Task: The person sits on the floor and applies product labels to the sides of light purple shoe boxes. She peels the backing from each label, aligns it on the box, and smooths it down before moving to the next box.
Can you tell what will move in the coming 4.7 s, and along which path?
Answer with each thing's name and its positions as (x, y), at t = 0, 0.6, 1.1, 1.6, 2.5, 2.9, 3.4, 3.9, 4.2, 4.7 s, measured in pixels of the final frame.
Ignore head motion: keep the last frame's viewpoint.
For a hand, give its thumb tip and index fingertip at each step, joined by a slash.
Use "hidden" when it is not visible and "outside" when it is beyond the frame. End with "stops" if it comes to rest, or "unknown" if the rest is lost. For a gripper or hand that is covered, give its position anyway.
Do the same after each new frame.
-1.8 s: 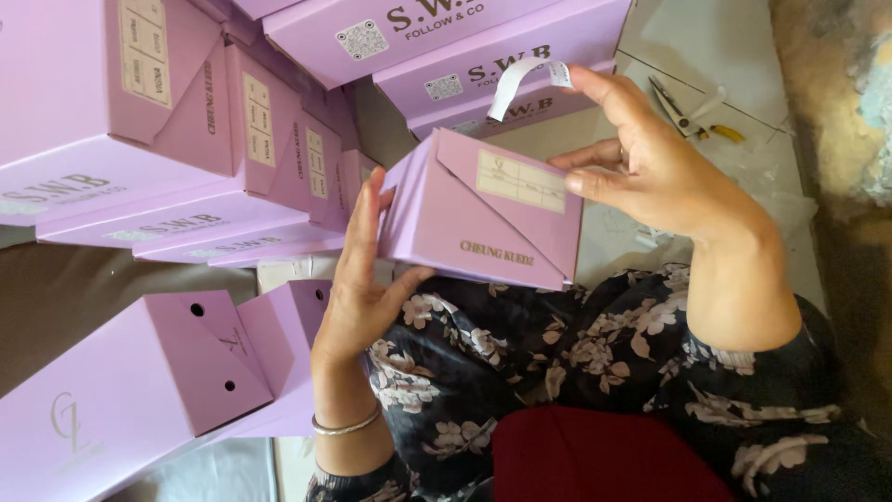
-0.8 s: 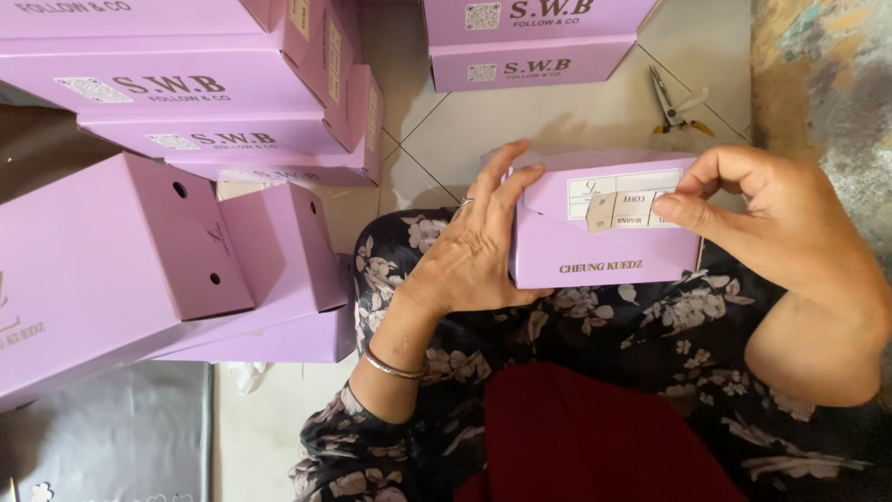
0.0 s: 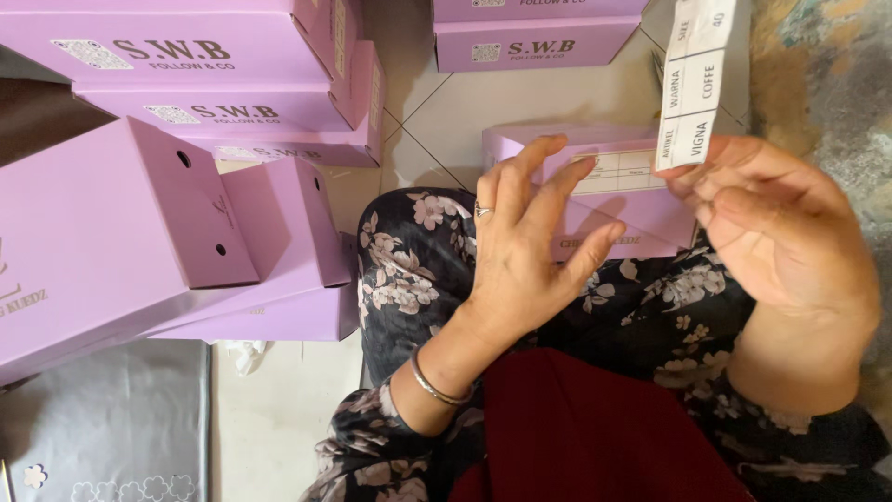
white product label reading COFFE: (693, 84) (628, 121) (611, 89) (647, 127) (637, 142) (628, 137) (632, 132) stops
left hand: (618, 231)/(586, 161) (614, 158)/(601, 153) (579, 154)/(566, 155) (582, 155)/(572, 148) (588, 122)/(561, 125) (579, 114)/(558, 122) (584, 109)/(562, 118) (589, 107)/(564, 115) stops
right hand: (723, 199)/(701, 178) (665, 187)/(649, 146) (825, 59)/outside (706, 122)/(704, 115) (680, 162)/(690, 171) (668, 152)/(687, 165) (671, 152)/(694, 167) (670, 144)/(700, 162) (669, 143)/(701, 160) (668, 146)/(704, 154)

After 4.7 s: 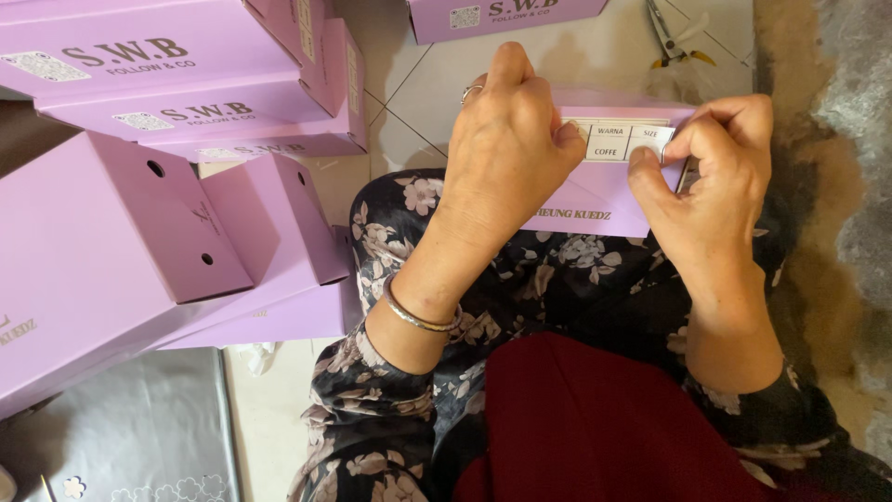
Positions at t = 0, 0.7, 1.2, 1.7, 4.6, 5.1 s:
left hand: (562, 124)/(541, 136) (561, 124)/(540, 132) (558, 126)/(526, 124) (571, 124)/(539, 65) unknown
right hand: (645, 155)/(679, 164) (646, 154)/(680, 171) (649, 155)/(684, 178) (658, 152)/(738, 75) (634, 109)/(647, 100) (626, 98)/(640, 96)

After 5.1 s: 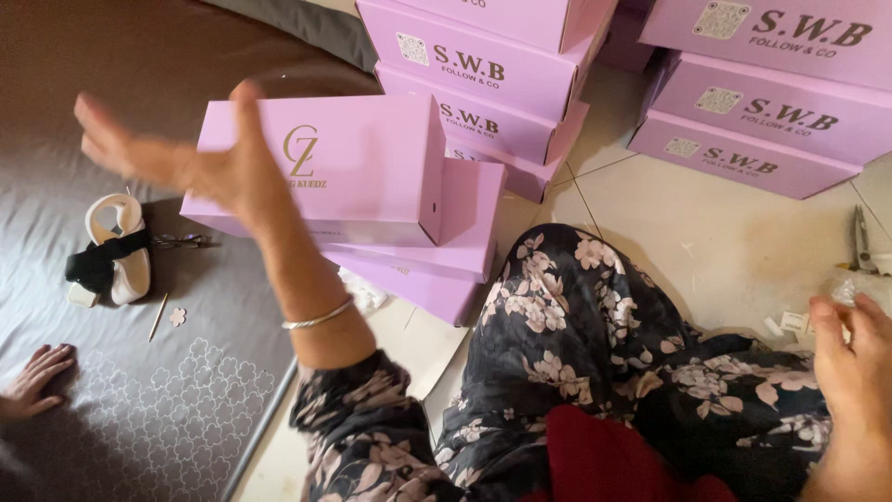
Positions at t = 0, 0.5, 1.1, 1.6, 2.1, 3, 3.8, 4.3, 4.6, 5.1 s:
light purple shoe box: (318, 167) (294, 160) (454, 135) (668, 191) (676, 188) (690, 174) (704, 137) stops
white product label reading HITAM: hidden hidden (820, 311) (820, 311) (838, 286) (874, 237) (799, 126) (736, 116) stops
clear plastic bag: (850, 300) (850, 300) (855, 287) (871, 285) outside outside stops
left hand: (258, 84)/(86, 112) (201, 198)/(212, 202) (340, 160)/(334, 110) (641, 161)/(564, 148) (658, 192)/(615, 128) (701, 225)/(688, 175) (765, 102)/(762, 101) (759, 117)/(758, 120) (764, 116)/(762, 112) (764, 115)/(765, 117)
right hand: (816, 294)/(826, 299) (805, 295)/(815, 298) (885, 279)/outside (886, 293)/outside (810, 281)/(808, 272) (886, 224)/(878, 215) (834, 152)/(826, 144) (790, 125)/(800, 125) (784, 128)/(791, 127) (781, 125)/(789, 133)

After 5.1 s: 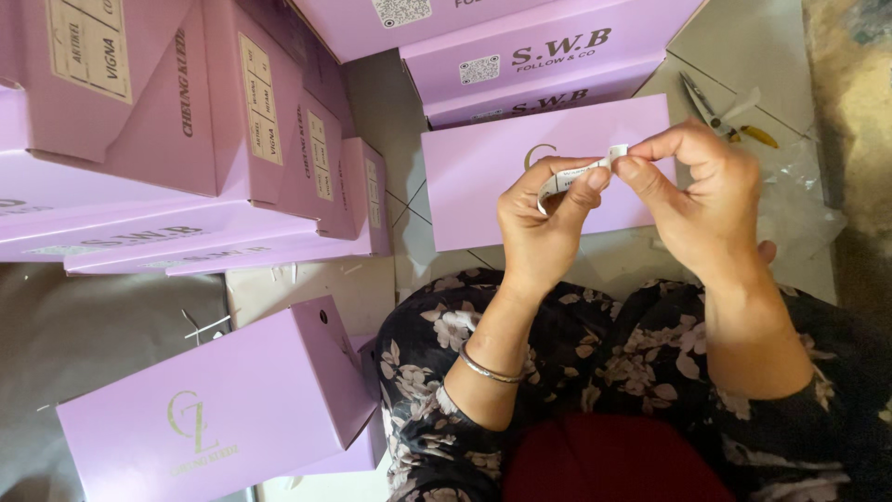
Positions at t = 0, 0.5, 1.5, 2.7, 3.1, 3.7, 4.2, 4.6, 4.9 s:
white product label reading HITAM: (573, 176) (569, 170) (599, 191) (619, 191) (624, 192) (617, 190) (614, 183) (616, 178) (614, 163)
left hand: (597, 171)/(597, 163) (588, 166)/(588, 159) (599, 190)/(615, 166) (605, 189)/(610, 185) (609, 190)/(612, 190) (609, 189)/(610, 194) (608, 186)/(608, 193) (607, 184)/(608, 189) (602, 175)/(601, 185)
right hand: (617, 165)/(628, 168) (613, 171)/(624, 165) (663, 166)/(640, 173) (631, 183)/(616, 168) (629, 173)/(620, 156) (624, 173)/(621, 161) (622, 171)/(618, 161) (620, 167)/(624, 150) (612, 166)/(631, 156)

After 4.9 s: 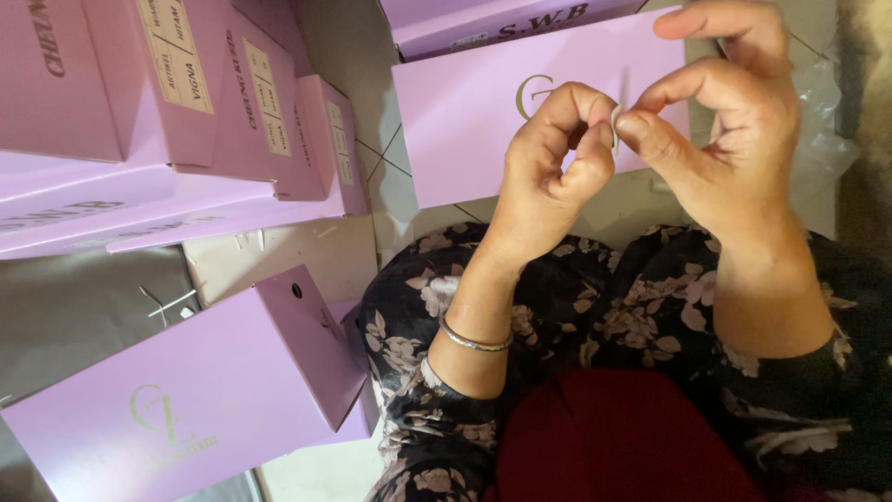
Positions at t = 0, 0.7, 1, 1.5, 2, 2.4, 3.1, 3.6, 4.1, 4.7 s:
white product label reading HITAM: (617, 117) (616, 100) (590, 113) (583, 114) (571, 121) (598, 151) (622, 142) (627, 120) (630, 139) (639, 107)
left hand: (603, 133)/(602, 144) (617, 121)/(604, 104) (610, 116)/(598, 99) (610, 110)/(595, 108) (604, 116)/(592, 115) (595, 130)/(618, 143) (615, 123)/(611, 118) (616, 118)/(610, 116) (619, 119)/(613, 121) (622, 131)/(621, 120)
right hand: (617, 122)/(639, 109) (636, 126)/(636, 114) (641, 108)/(644, 92) (617, 112)/(638, 110) (616, 114)/(634, 113) (646, 138)/(633, 113) (645, 111)/(656, 101) (629, 114)/(645, 113) (632, 115)/(646, 118) (647, 116)/(650, 95)

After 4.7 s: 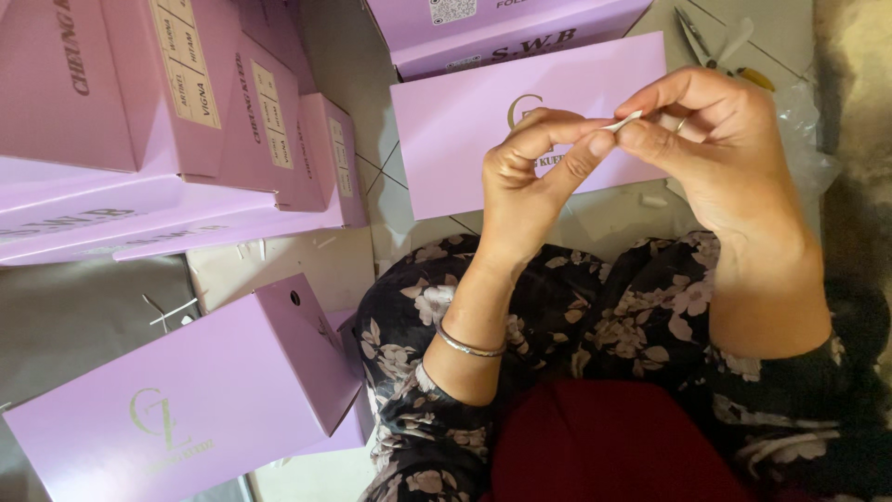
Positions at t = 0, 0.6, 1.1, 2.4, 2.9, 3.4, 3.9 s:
white product label reading HITAM: (620, 124) (622, 167) (628, 185) (595, 91) (592, 96) (578, 103) hidden
left hand: (605, 146)/(604, 136) (600, 167)/(606, 166) (601, 177)/(607, 182) (602, 147)/(591, 145) (603, 153)/(595, 146) (604, 153)/(592, 153) (583, 136)/(585, 143)
right hand: (628, 133)/(630, 113) (625, 154)/(614, 142) (626, 173)/(612, 144) (617, 146)/(636, 149) (610, 151)/(629, 147) (619, 146)/(621, 142) (624, 140)/(628, 145)

